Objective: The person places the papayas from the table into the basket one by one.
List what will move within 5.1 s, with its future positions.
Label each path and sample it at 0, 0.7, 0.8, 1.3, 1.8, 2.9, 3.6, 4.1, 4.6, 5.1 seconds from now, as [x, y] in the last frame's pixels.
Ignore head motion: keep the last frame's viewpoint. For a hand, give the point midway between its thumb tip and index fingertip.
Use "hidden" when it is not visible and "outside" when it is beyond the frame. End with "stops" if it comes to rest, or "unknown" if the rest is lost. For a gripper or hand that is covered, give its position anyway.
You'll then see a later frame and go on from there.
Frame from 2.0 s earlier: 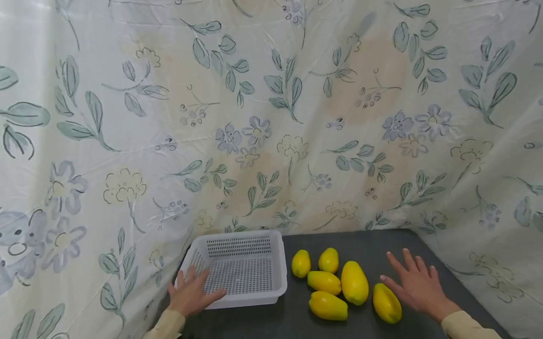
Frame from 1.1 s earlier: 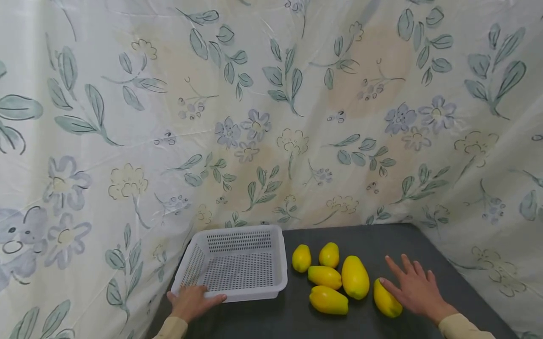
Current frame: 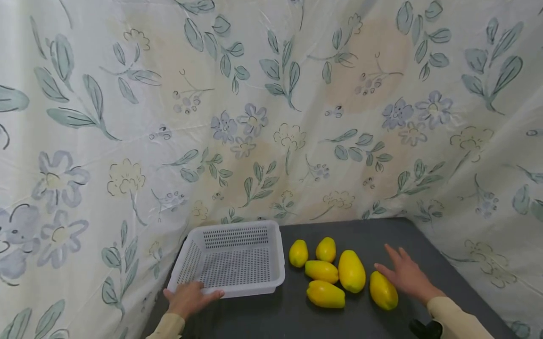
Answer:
yellow papaya: [384, 291] [384, 291] [382, 290] [381, 291] [380, 259] [338, 245] [260, 258] [259, 262] [253, 267] [253, 267]
right hand: [383, 256] [382, 279] [380, 281] [379, 281] [381, 247] [338, 236] [257, 250] [256, 255] [258, 255] [263, 253]

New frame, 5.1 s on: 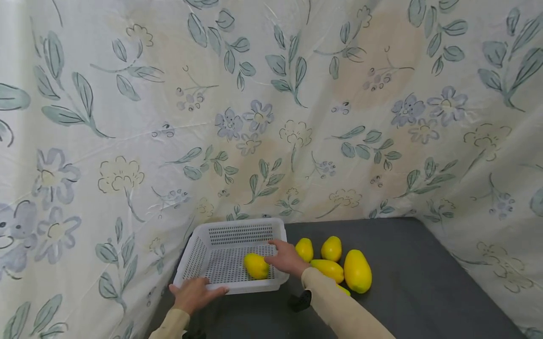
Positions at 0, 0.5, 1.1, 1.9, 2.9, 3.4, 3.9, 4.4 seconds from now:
large yellow papaya: [357, 271] [357, 271] [357, 271] [357, 271] [355, 269] [355, 269] [357, 269] [361, 259]
right hand: [268, 252] [328, 235] [387, 231] [378, 236] [357, 259] [357, 259] [358, 259] [364, 249]

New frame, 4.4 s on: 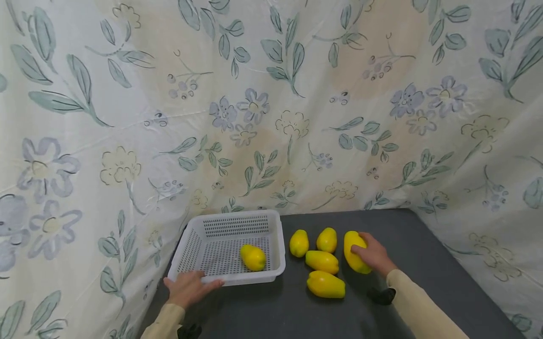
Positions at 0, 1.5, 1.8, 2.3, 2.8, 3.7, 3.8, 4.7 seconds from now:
large yellow papaya: [357, 252] [355, 241] [354, 241] [353, 243] [343, 237] [277, 238] [275, 239] [222, 252]
right hand: [359, 242] [358, 232] [358, 232] [357, 233] [346, 228] [276, 230] [274, 231] [278, 235]

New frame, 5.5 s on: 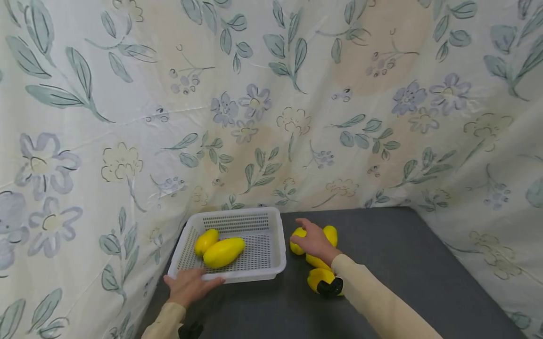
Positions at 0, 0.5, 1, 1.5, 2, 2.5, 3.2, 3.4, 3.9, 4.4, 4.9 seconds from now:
yellow papaya with green tip: [322, 281] [322, 281] [322, 281] [322, 281] [322, 281] [322, 281] [322, 286] [322, 286] [317, 280] [288, 234] [261, 230]
right hand: [296, 230] [354, 235] [387, 242] [379, 240] [340, 250] [319, 269] [319, 289] [319, 290] [315, 280] [286, 235] [259, 231]

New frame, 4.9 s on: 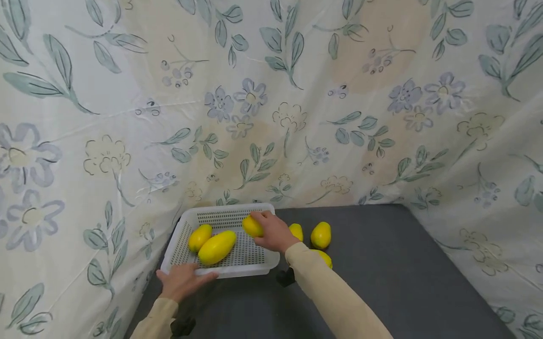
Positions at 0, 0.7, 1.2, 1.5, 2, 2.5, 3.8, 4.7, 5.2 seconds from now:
yellow papaya with green tip: [256, 227] [251, 234] [248, 242] [256, 254] stops
slender yellow papaya: [322, 259] [322, 259] [322, 259] [322, 259] [322, 259] [322, 259] [322, 259] [322, 259] [311, 262]
right hand: [254, 228] [247, 236] [246, 243] [251, 240] [281, 230] [334, 227] [357, 230] [328, 237] [312, 260]

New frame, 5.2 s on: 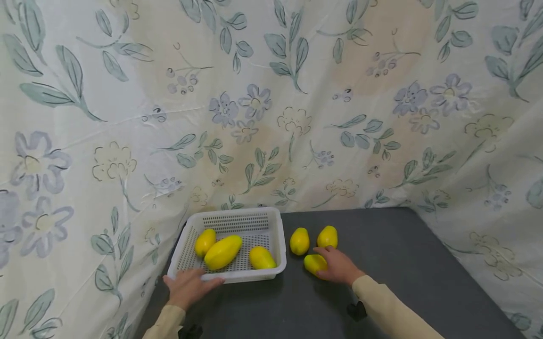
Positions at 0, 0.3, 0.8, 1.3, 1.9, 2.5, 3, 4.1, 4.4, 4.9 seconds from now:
slender yellow papaya: [318, 266] [317, 266] [317, 266] [317, 255] [336, 231] [340, 233] [324, 233] [263, 255] stops
right hand: [318, 264] [318, 270] [318, 270] [319, 257] [338, 231] [342, 233] [325, 233] [267, 245] [274, 243] [303, 242]

